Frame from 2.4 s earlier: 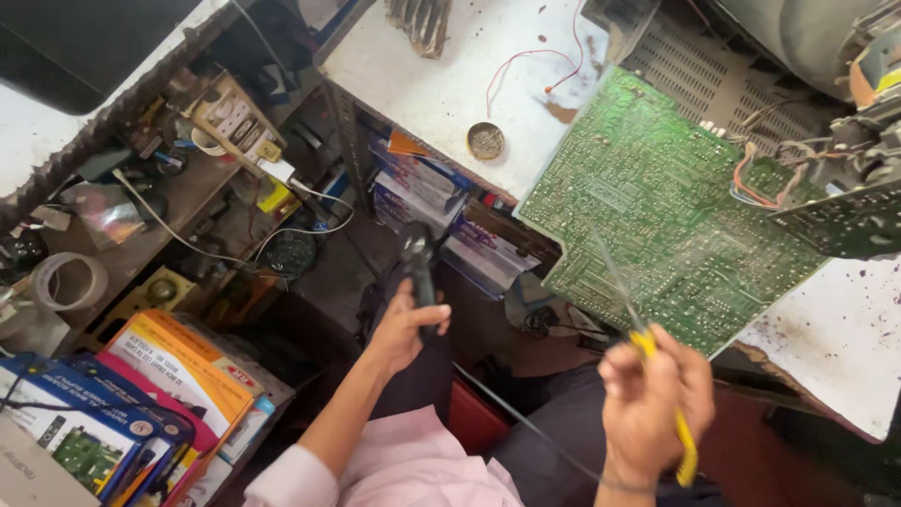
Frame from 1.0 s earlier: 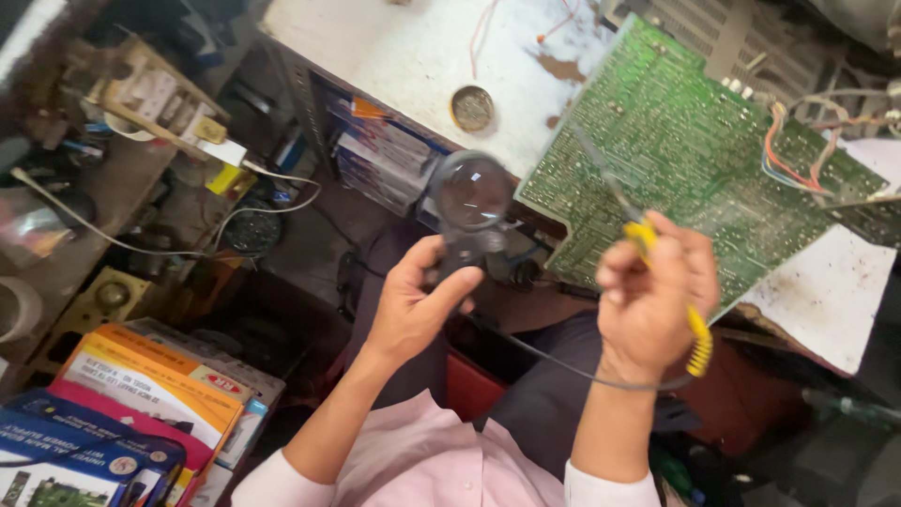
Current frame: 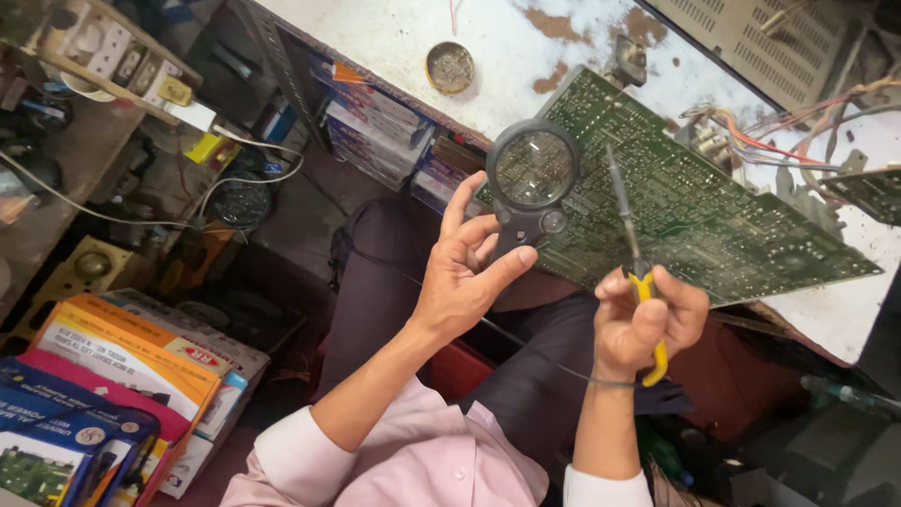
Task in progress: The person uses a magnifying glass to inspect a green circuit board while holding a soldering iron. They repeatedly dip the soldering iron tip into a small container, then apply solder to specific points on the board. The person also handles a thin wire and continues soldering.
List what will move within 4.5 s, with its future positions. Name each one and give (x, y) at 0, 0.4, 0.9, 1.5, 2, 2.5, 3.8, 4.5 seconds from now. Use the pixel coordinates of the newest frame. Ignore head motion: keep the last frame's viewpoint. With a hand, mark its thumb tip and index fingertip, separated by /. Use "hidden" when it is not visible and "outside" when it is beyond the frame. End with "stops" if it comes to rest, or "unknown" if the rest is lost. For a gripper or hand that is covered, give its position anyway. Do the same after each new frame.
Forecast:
black magnifying glass: (527, 208) (533, 207) (537, 199) (559, 166) (536, 182) (563, 222) (564, 233) (567, 232)
yellow-handled soldering iron: (643, 287) (704, 390) (700, 360) (726, 345) (712, 378) (697, 397) (623, 285) (617, 270)
large green circuit board: (669, 211) (681, 219) (651, 223) (680, 189) (693, 195) (692, 170) stops
left hand: (526, 255)/(526, 220) (536, 254)/(537, 225) (543, 249)/(549, 222) (557, 215)/(565, 187) (536, 233)/(536, 205) (543, 256)/(547, 232) (545, 269)/(547, 242) (548, 269)/(558, 232)
right hand: (656, 312)/(665, 276) (730, 442)/(730, 389) (637, 342)/(691, 354) (677, 314)/(722, 330) (679, 357)/(703, 363) (708, 435)/(718, 392) (635, 295)/(635, 275) (626, 280)/(630, 262)

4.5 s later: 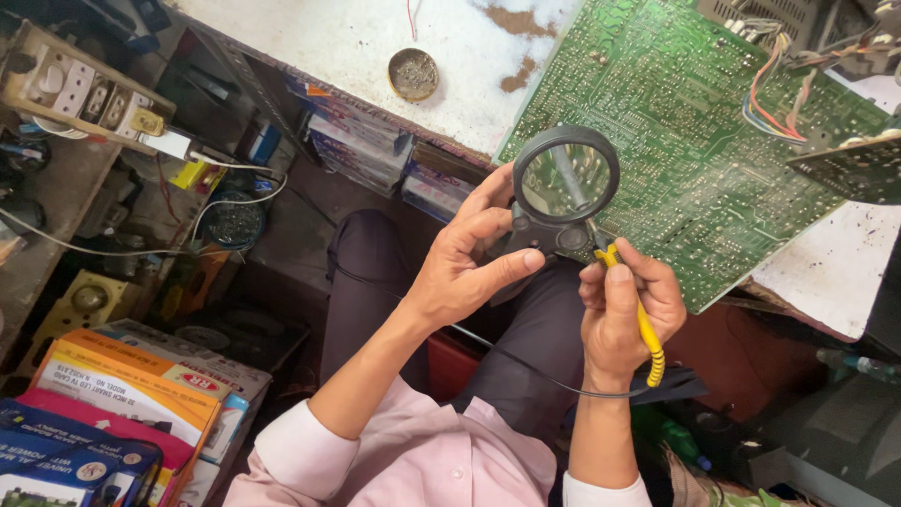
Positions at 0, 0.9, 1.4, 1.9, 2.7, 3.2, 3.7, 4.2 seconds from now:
yellow-handled soldering iron: (611, 258) (587, 256) (592, 255) (596, 253) (600, 252) stops
right hand: (621, 267)/(624, 248) (604, 264)/(601, 248) (587, 267)/(602, 242) (594, 263)/(607, 239) (600, 260)/(611, 235) (601, 258)/(612, 234) stops

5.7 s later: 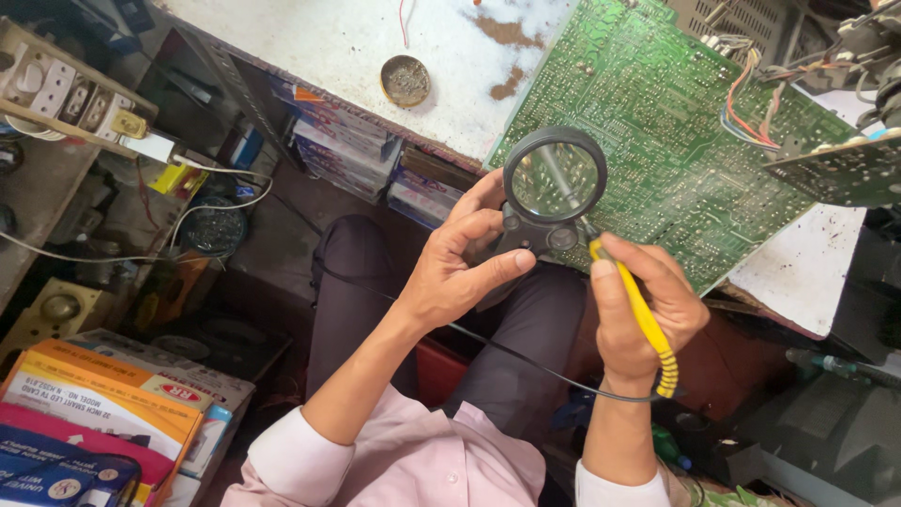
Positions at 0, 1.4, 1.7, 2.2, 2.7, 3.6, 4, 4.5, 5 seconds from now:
black magnifying glass: (541, 223) (542, 225) (424, 216) (334, 251) (339, 247) (340, 244) (345, 248) (348, 249) (435, 224)
yellow-handled soldering iron: (601, 253) (606, 253) (552, 208) (477, 143) (473, 139) (465, 133) (466, 133) (467, 134) (624, 236)
left hand: (526, 264)/(526, 232) (525, 266)/(526, 233) (426, 247)/(431, 219) (340, 275)/(347, 260) (346, 272)/(353, 261) (347, 272)/(354, 260) (351, 275)/(360, 263) (353, 275)/(360, 263) (429, 262)/(430, 235)
right hand: (603, 262)/(612, 240) (612, 263)/(619, 245) (564, 216)/(566, 196) (477, 138)/(478, 124) (473, 135)/(474, 121) (466, 131)/(467, 117) (466, 131)/(467, 118) (465, 129)/(466, 118) (654, 240)/(640, 223)

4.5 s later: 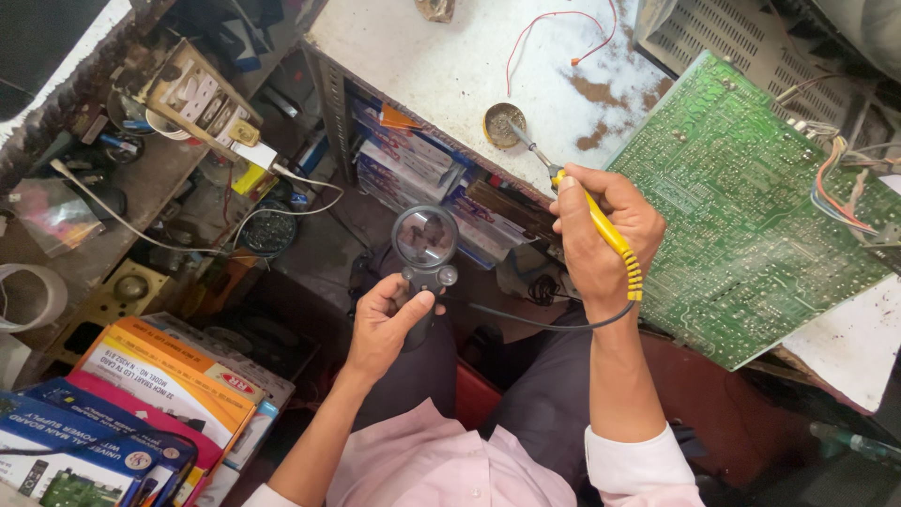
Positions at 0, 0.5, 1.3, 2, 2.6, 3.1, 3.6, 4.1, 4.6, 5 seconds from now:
black magnifying glass: (424, 272) (517, 259) (622, 263) stops
yellow-handled soldering iron: (567, 184) (703, 293) (680, 326) (676, 313) (680, 309) (682, 308) (685, 308) (685, 305) (702, 295) (701, 295)
left hand: (426, 297)/(432, 287) (509, 294)/(510, 269) (604, 298)/(607, 269) (605, 305)/(609, 271) (604, 304)/(607, 271) (601, 304)/(601, 273) (602, 303)/(599, 276) (604, 302)/(599, 279) (603, 302)/(605, 273) (602, 301)/(605, 272)
right hand: (568, 181)/(568, 171) (734, 301)/(720, 284) (677, 333)/(696, 316) (679, 321)/(692, 305) (687, 319)/(696, 303) (690, 316)/(696, 302) (695, 316)/(699, 301) (699, 313)/(698, 300) (721, 298)/(714, 286) (720, 300)/(713, 288)

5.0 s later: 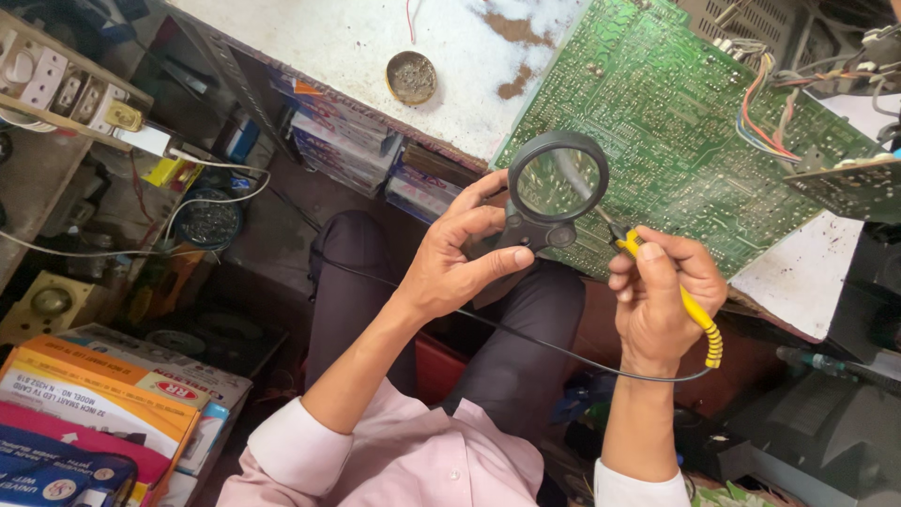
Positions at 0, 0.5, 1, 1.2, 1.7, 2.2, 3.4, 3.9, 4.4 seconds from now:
black magnifying glass: (542, 223) (543, 222) (542, 221) (542, 222) (544, 221) (550, 216) (589, 219) stops
yellow-handled soldering iron: (633, 244) (632, 244) (614, 251) (614, 251) (630, 251) (635, 258) (687, 308) (686, 307) (667, 268)
left hand: (524, 262)/(528, 230) (526, 262)/(530, 227) (525, 262)/(529, 230) (526, 262)/(530, 229) (526, 261)/(529, 228) (532, 256)/(533, 221) (568, 253)/(574, 221) stops
right hand: (652, 247)/(646, 234) (650, 247)/(647, 234) (619, 258)/(629, 240) (618, 258)/(628, 240) (636, 259)/(647, 240) (651, 261)/(652, 250) (712, 316)/(704, 307) (712, 313)/(704, 307) (691, 276)/(685, 264)

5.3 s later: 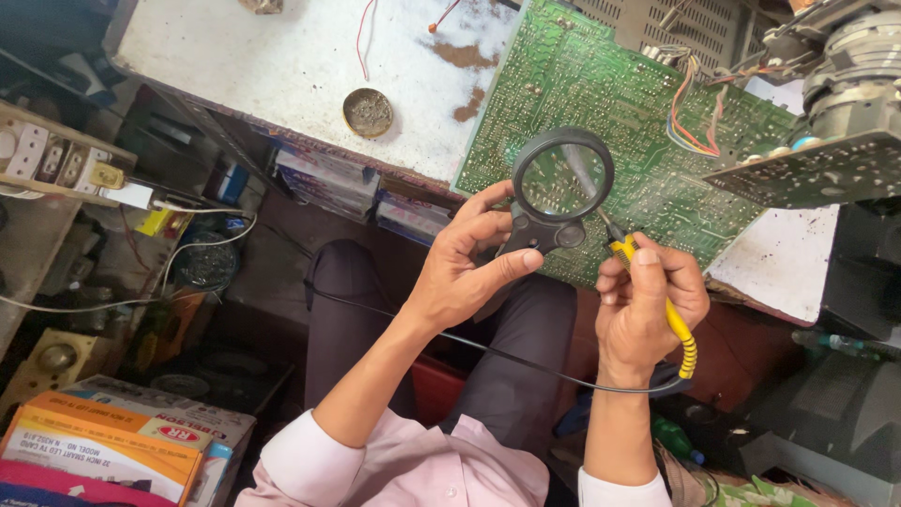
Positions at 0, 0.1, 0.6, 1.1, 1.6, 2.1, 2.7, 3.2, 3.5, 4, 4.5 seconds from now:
black magnifying glass: (549, 221) (548, 221) (548, 219) (549, 219) (548, 219) (542, 219) (543, 230) (554, 231) (569, 237) (573, 232) (517, 225)
yellow-handled soldering iron: (626, 249) (626, 249) (639, 260) (630, 247) (641, 258) (644, 267) (651, 280) (663, 288) (678, 297) (681, 300) (645, 290)
left hand: (532, 259)/(537, 227) (533, 261)/(536, 226) (531, 257)/(535, 223) (533, 257)/(535, 223) (531, 257)/(535, 223) (526, 258)/(530, 226) (527, 266)/(530, 236) (537, 268)/(539, 236) (551, 274)/(554, 239) (554, 269)/(557, 239) (503, 265)/(502, 231)
right hand: (649, 252)/(643, 245) (649, 253)/(642, 244) (666, 261)/(656, 255) (658, 244)/(645, 241) (671, 254)/(655, 247) (675, 263)/(655, 256) (681, 276)/(661, 267) (691, 287)/(673, 277) (709, 299)/(688, 286) (712, 301)/(691, 291) (676, 289)/(658, 281)

